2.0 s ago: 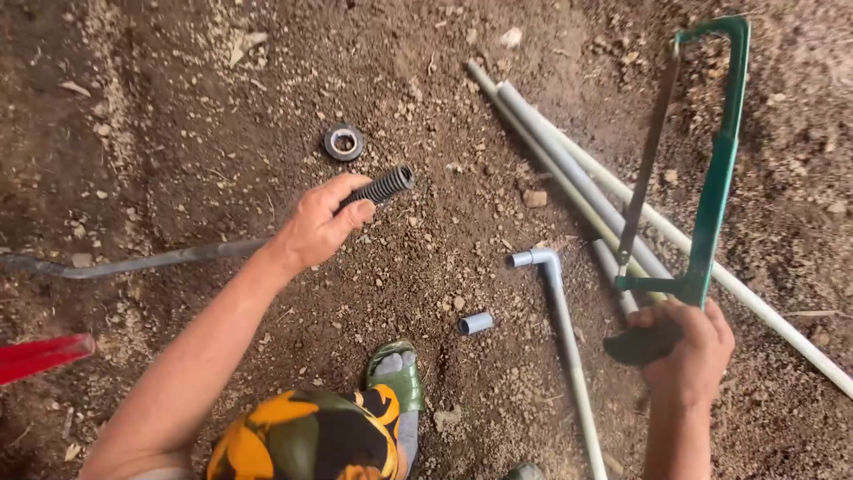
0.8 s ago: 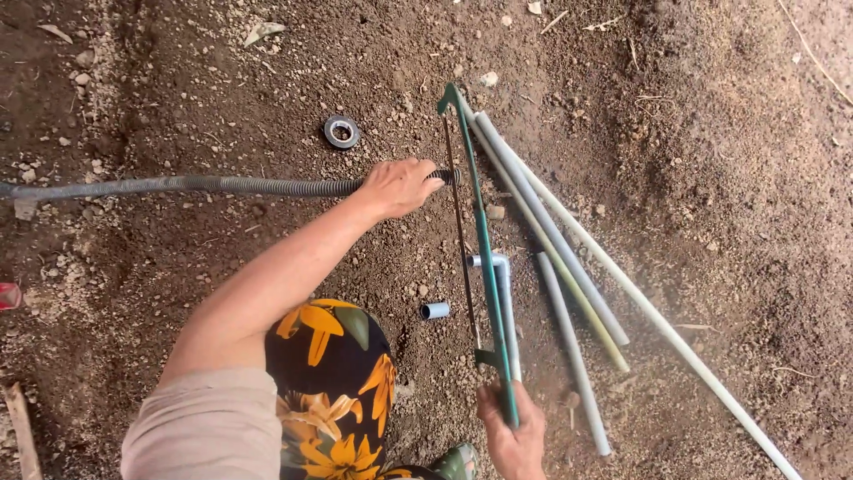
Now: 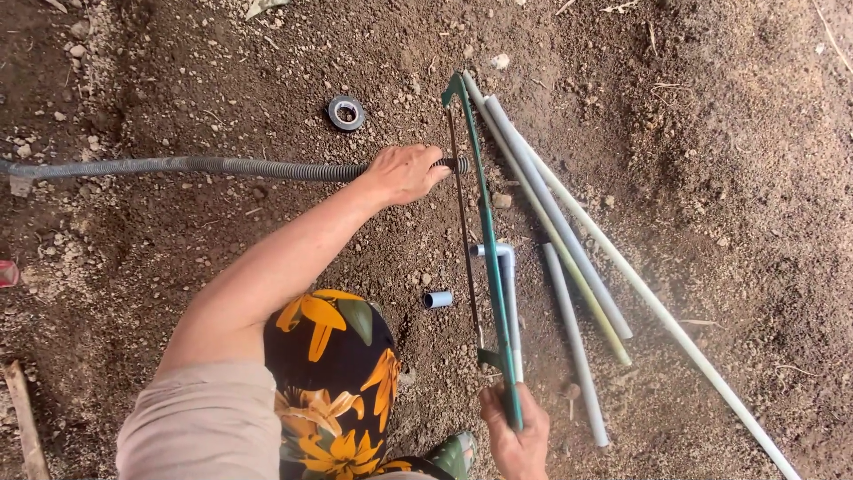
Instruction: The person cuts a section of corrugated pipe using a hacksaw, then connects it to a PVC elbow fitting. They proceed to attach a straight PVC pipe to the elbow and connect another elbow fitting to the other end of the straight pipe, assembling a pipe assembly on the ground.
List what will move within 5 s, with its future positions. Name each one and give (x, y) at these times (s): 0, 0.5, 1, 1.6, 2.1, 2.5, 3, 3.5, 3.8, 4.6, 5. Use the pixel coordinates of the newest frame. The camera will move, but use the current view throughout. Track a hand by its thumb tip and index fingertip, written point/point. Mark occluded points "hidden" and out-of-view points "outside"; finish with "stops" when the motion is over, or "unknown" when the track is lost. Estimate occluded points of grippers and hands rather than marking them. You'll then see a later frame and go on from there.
green hacksaw: (489, 247) (484, 223) (482, 206) (475, 232) (477, 217) (468, 210) (468, 195) (462, 215) (472, 186) (465, 252) (462, 229)
gray corrugated hose: (233, 167) (237, 163) (232, 166) (231, 166) (237, 167) (224, 162) (217, 157) stops
left hand: (448, 171)/(427, 174) (448, 169)/(425, 173) (446, 166)/(423, 171) (440, 163)/(417, 172) (445, 174)/(423, 179) (439, 160)/(418, 166) (437, 162)/(412, 167) (425, 134)/(402, 139) (435, 168)/(412, 171) (430, 168)/(408, 166) (425, 165)/(407, 166)
right hand: (485, 400)/(486, 407) (478, 371)/(478, 379) (478, 353)/(477, 360) (470, 380)/(468, 390) (467, 363)/(465, 374) (454, 357)/(454, 368) (453, 344)/(453, 355) (455, 378)/(454, 390) (464, 331)/(463, 345) (455, 407)/(454, 413) (453, 379)/(449, 388)

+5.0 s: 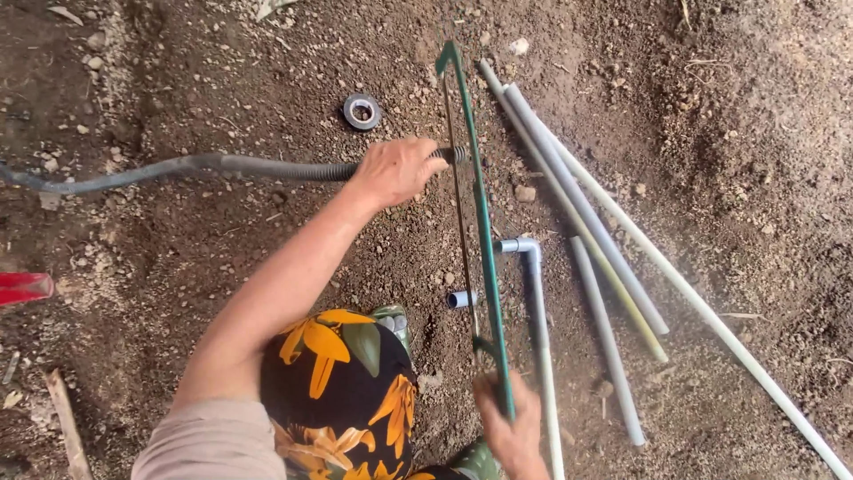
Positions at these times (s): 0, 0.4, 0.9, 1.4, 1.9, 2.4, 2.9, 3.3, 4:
green hacksaw: (485, 229) (489, 186) (463, 228) (479, 194) (489, 185) (481, 195) (477, 209) (486, 253) (481, 186)
gray corrugated hose: (235, 163) (243, 172) (240, 161) (244, 175) (247, 174) (253, 178) (248, 180) (241, 171) (245, 174)
left hand: (444, 164)/(425, 165) (453, 183)/(426, 183) (427, 126)/(403, 135) (441, 180)/(424, 176) (448, 183)/(426, 188) (452, 189)/(429, 195) (444, 197)/(434, 186) (447, 186)/(421, 187) (446, 194)/(424, 191)
right hand: (481, 388)/(477, 397) (481, 342)/(481, 353) (474, 394)/(479, 411) (477, 347)/(477, 357) (485, 336)/(483, 346) (477, 351)/(476, 367) (473, 354)/(472, 369) (482, 406)/(482, 419) (476, 340)/(477, 354)

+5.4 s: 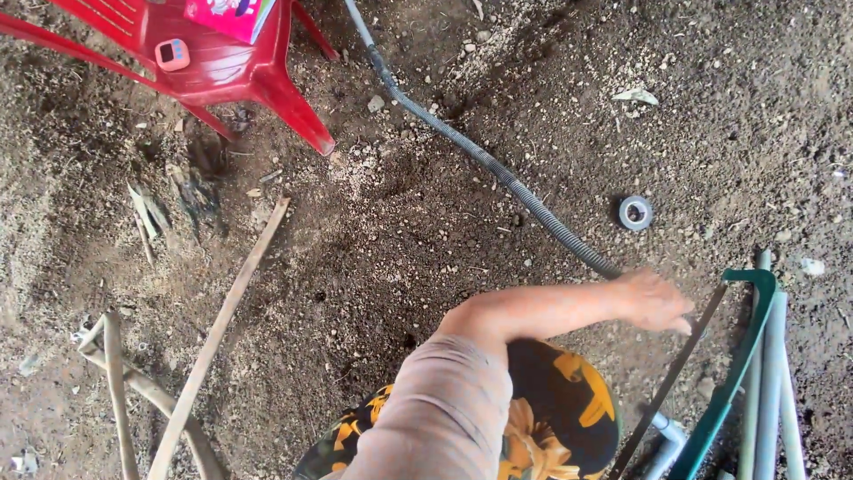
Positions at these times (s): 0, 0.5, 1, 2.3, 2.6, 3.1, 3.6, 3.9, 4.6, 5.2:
green hacksaw: hidden hidden (737, 393) (679, 393) (681, 434) (679, 441) (664, 441) (733, 394) (677, 430) (690, 382)
gray corrugated hose: (513, 184) (513, 186) (517, 190) (570, 219) (568, 218) (567, 215) (566, 209) (567, 217) (570, 211) (561, 209)
left hand: (683, 334)/(669, 319) (684, 336)/(674, 327) (691, 331)/(681, 328) (709, 317)/(684, 309) (685, 345)/(666, 326) (694, 343)/(673, 327) (688, 337)/(671, 322) (686, 358)/(665, 338) (693, 333)/(672, 316) (663, 355)/(641, 333)

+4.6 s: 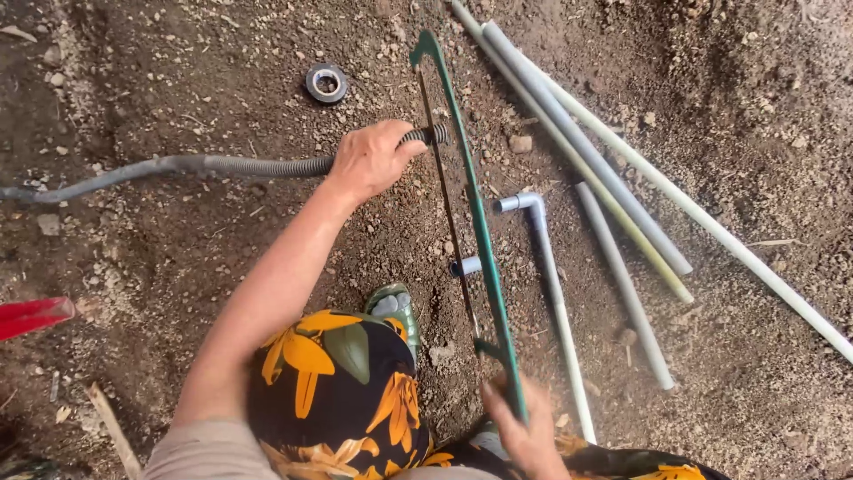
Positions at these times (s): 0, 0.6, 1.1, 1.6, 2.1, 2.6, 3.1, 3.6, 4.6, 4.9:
green hacksaw: (481, 227) (461, 181) (435, 139) (434, 114) (433, 114) (440, 115) (440, 135) (438, 129) (440, 145) (435, 112)
gray corrugated hose: (224, 164) (229, 165) (201, 137) (237, 131) (240, 132) (249, 132) stops
left hand: (422, 146)/(405, 147) (435, 179)/(412, 178) (413, 141)/(403, 132) (412, 116)/(403, 127) (413, 116)/(402, 123) (416, 121)/(402, 126) (411, 107)/(399, 124) (409, 103)/(394, 122) stops
right hand: (485, 391)/(492, 411) (472, 322)/(471, 330) (436, 254)/(441, 260) (441, 218)/(437, 236) (440, 215)/(437, 232) (444, 217)/(437, 233) (440, 242)/(433, 256) (439, 240)/(431, 248) (443, 256)/(437, 267) (438, 215)/(436, 227)

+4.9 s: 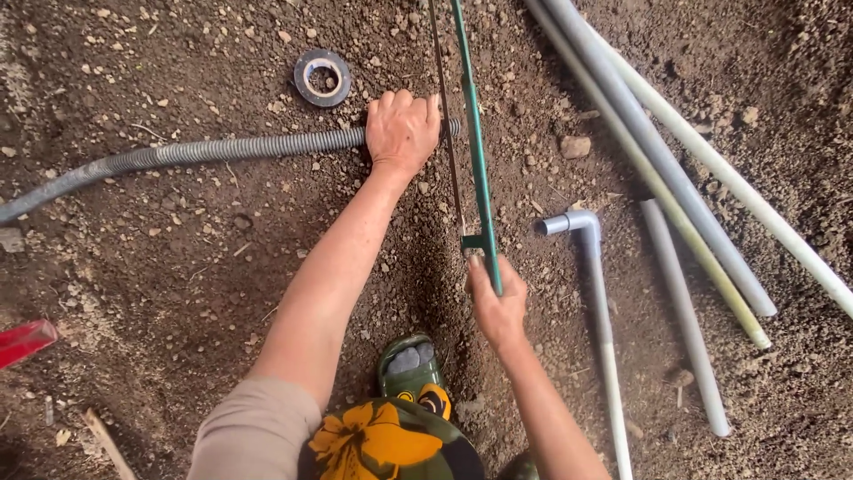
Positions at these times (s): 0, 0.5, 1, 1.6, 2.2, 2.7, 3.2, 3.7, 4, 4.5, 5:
green hacksaw: (475, 123) (473, 124) (472, 130) (482, 191) (481, 185) (479, 168) (476, 163) (477, 172) (461, 172) (478, 184) (476, 184)
left hand: (437, 97)/(417, 125) (437, 98)/(418, 125) (438, 100)/(416, 126) (434, 100)/(418, 122) (437, 98)/(418, 126) (438, 97)/(418, 122) (437, 95)/(417, 127) (434, 90)/(413, 121) (426, 95)/(403, 111) (443, 106)/(417, 122) (435, 96)/(416, 124)
right hand: (473, 264)/(470, 278) (473, 266)/(471, 284) (472, 270)/(468, 287) (480, 335)/(471, 351) (478, 328)/(474, 345) (478, 315)/(471, 327) (478, 309)/(470, 324) (475, 321)/(472, 340) (466, 323)/(467, 344) (480, 333)/(476, 350) (475, 334)/(471, 351)

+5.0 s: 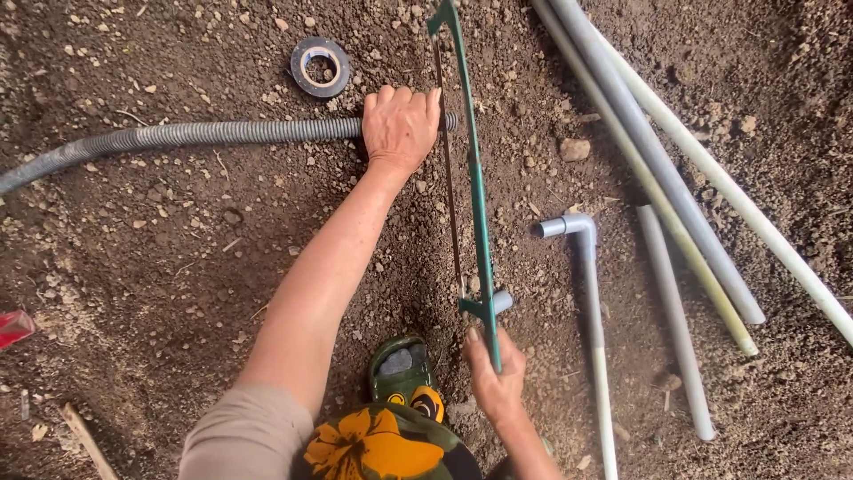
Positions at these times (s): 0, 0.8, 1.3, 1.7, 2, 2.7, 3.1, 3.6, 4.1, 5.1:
green hacksaw: (477, 184) (476, 156) (465, 137) (466, 178) (471, 166) (464, 143) (466, 154) (460, 126) (465, 134) (464, 153)
left hand: (437, 92)/(416, 120) (431, 81)/(410, 118) (434, 85)/(412, 119) (428, 79)/(408, 114) (432, 85)/(408, 118) (431, 90)/(412, 117) (428, 77)/(409, 107) (432, 84)/(408, 120) stops
right hand: (473, 336)/(467, 353) (477, 305)/(471, 323) (466, 286)/(461, 303) (467, 331)/(470, 354) (475, 318)/(467, 330) (462, 285)/(455, 293) (464, 305)/(465, 323) (462, 271)/(459, 293) (463, 282)/(455, 294) (462, 305)/(454, 316)

